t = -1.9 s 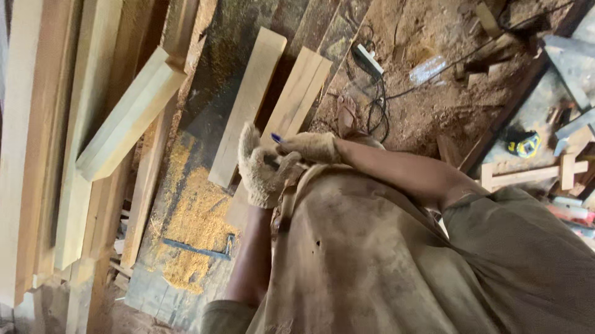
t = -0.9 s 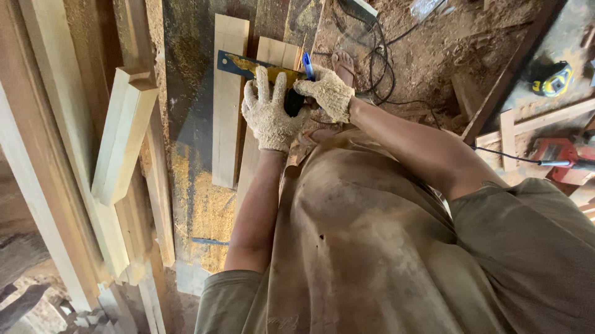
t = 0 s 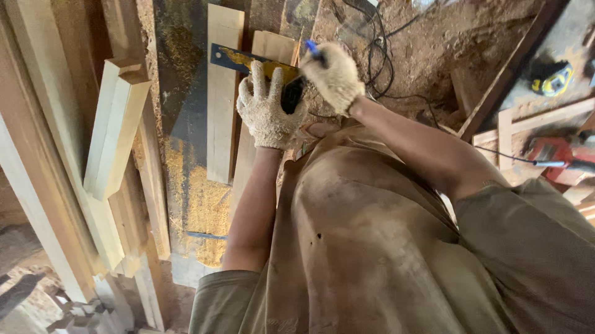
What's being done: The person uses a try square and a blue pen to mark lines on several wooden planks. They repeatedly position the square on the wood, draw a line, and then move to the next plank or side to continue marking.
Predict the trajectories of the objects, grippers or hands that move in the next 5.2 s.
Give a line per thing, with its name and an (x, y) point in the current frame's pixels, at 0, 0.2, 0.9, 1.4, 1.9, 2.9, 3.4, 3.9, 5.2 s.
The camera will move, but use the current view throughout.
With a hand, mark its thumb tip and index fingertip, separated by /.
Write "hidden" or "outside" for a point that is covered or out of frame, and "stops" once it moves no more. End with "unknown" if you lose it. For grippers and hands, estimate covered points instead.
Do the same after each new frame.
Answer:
yellow and black try square: (262, 68) (259, 67) (258, 67) (237, 101) (240, 173) (231, 175) (235, 185) (236, 184) (243, 187)
blue pen: (313, 50) (312, 38) (326, 62) (294, 76) (206, 156) (205, 163) (203, 179) (201, 181) (207, 226)
left hand: (302, 104)/(279, 70) (300, 103)/(278, 71) (300, 103)/(277, 70) (277, 142)/(235, 116) (266, 180)/(266, 171) (261, 167)/(239, 167) (252, 170)/(234, 167) (250, 167)/(231, 163) (248, 171)/(230, 169)
right hand: (303, 56)/(306, 53) (302, 38)/(298, 45) (323, 68)/(316, 71) (283, 98)/(280, 90) (221, 172)/(227, 164) (224, 167)/(219, 166) (219, 182)/(213, 182) (216, 184)/(211, 184) (220, 227)/(215, 230)

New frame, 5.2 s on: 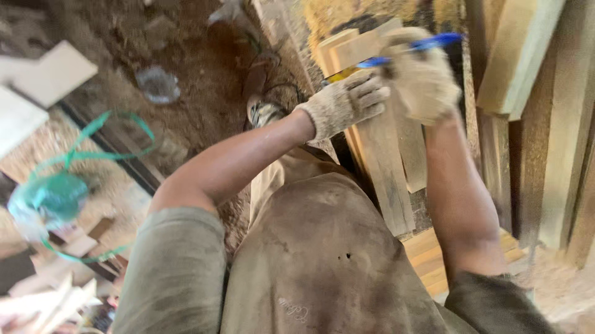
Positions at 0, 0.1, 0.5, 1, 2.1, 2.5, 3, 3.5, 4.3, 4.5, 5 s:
yellow and black try square: (351, 71) (340, 76) (349, 72) (366, 69) (259, 59) (206, 129) (237, 97) (411, 85) (427, 122) (433, 135) (403, 239)
blue pen: (411, 50) (375, 49) (401, 38) (408, 24) (409, 152) (428, 124) (425, 125) (405, 103) (391, 155) (399, 168) (382, 257)
short wooden plank: (375, 135) (375, 135) (375, 135) (375, 135) (387, 147) (417, 127) (412, 129) (412, 124) stops
left hand: (360, 107)/(385, 103) (352, 113)/(379, 104) (354, 114)/(376, 102) (348, 120)/(380, 108) (276, 78)/(272, 67) (223, 140)/(218, 132) (264, 117)/(250, 104) (405, 153)/(423, 119) (391, 152)/(410, 141) (395, 160)/(409, 155) (361, 133)/(395, 110)
right hand: (387, 53)/(391, 38) (352, 70)/(347, 66) (380, 57)/(376, 50) (389, 48)/(386, 39) (393, 171)/(420, 147) (412, 141)/(442, 115) (404, 133)/(433, 120) (392, 116)/(378, 100) (382, 137)/(382, 133) (393, 149)/(391, 144) (383, 241)/(381, 237)

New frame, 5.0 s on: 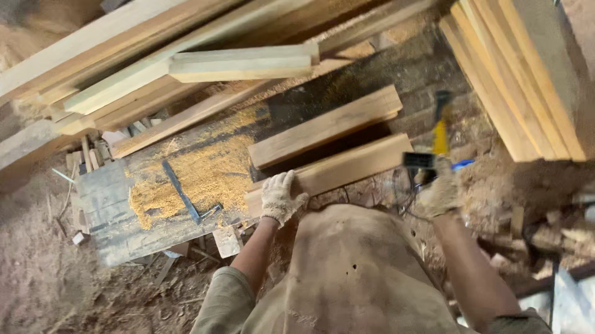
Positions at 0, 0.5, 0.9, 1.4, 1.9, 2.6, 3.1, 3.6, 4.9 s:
yellow and black try square: (440, 139) (448, 174) (387, 152) (389, 149) (386, 149) (385, 148) (394, 146) (393, 143) (300, 183)
blue pen: (460, 165) (464, 202) (404, 173) (404, 173) (399, 171) (399, 171) (436, 183) (423, 155) (309, 160)
left hand: (306, 196)/(294, 170) (347, 183)/(343, 158) (384, 191)/(391, 162) (385, 188)/(395, 160) (382, 187)/(392, 160) (381, 187)/(390, 160) (389, 186)/(400, 159) (387, 187)/(399, 159) (309, 207)/(309, 206)
right hand: (437, 163)/(433, 163) (446, 194)/(441, 191) (390, 175)/(389, 171) (390, 172)/(390, 168) (385, 173)/(384, 173) (384, 174)/(384, 172) (435, 173)/(433, 173) (410, 158)/(406, 143) (298, 172)/(303, 169)

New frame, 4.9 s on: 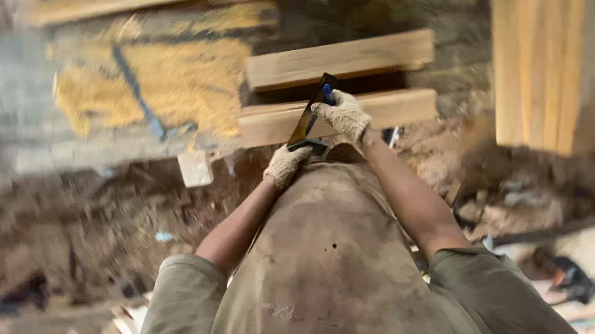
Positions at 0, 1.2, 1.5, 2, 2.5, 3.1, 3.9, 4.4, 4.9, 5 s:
yellow and black try square: (308, 119) (271, 109) (269, 109) (270, 103) (269, 101) (269, 100) (274, 125) (266, 117) stops
blue pen: (328, 94) (268, 85) (267, 85) (267, 81) (267, 82) (266, 81) (247, 133) (247, 95) (244, 88) (243, 90)
left hand: (310, 148)/(307, 147) (298, 128)/(292, 110) (296, 127)/(292, 109) (297, 122)/(294, 104) (299, 119)/(295, 102) (299, 119)/(295, 102) (298, 123)/(293, 104) (293, 132)/(290, 113) (292, 135)/(286, 113) (297, 144)/(287, 117)
right hand: (314, 106)/(316, 103) (270, 101)/(265, 96) (267, 101)/(261, 95) (267, 98)/(261, 93) (267, 97)/(262, 94) (267, 97)/(263, 94) (252, 147)/(250, 148) (252, 107)/(247, 110) stops

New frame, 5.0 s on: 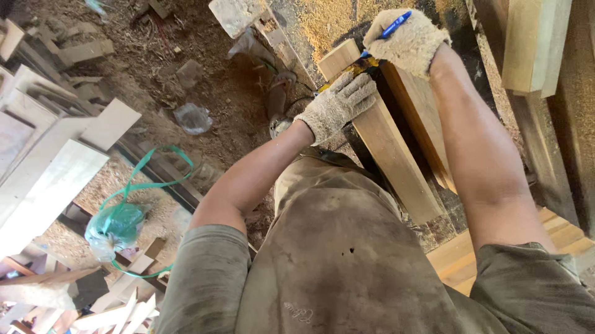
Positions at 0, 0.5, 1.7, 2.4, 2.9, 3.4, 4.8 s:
yellow and black try square: (356, 66) (370, 56) (450, 85) (409, 160) (406, 198) (419, 202) (417, 190)
blue pen: (389, 31) (435, 56) (424, 206) (390, 181) (387, 214) (389, 216) (389, 210)
short wooden plank: (381, 133) (381, 133) (427, 163) (435, 119) stops
left hand: (345, 122)/(370, 96) (352, 121)/(369, 106) (384, 151)/(392, 144) (387, 188)/(397, 173) (376, 212)/(398, 198) (381, 210)/(415, 217) (377, 200)/(410, 207)
right hand: (372, 48)/(369, 43) (407, 68)/(408, 57) (423, 188)/(421, 178) (384, 178)/(374, 171) (385, 201)/(388, 197) (391, 207)/(392, 202) (394, 201)/(393, 197)

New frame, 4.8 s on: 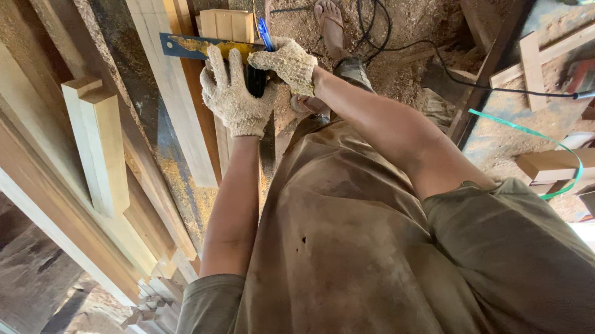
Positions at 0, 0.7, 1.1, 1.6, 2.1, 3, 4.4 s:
yellow and black try square: (218, 49) (218, 51) (218, 50) (222, 50) (200, 47) (194, 105) (230, 181)
blue pen: (265, 35) (264, 35) (263, 35) (296, 18) (224, 23) (251, 97) (203, 175)
left hand: (271, 83)/(234, 50) (271, 81)/(234, 50) (271, 82)/(235, 51) (269, 81)/(235, 50) (266, 83)/(230, 48) (249, 124)/(217, 107) (243, 171)/(224, 170)
right hand: (253, 58)/(252, 56) (252, 60)/(253, 56) (252, 62)/(253, 53) (283, 13)/(281, 20) (212, 38)/(206, 33) (247, 119)/(243, 109) (218, 176)/(216, 175)

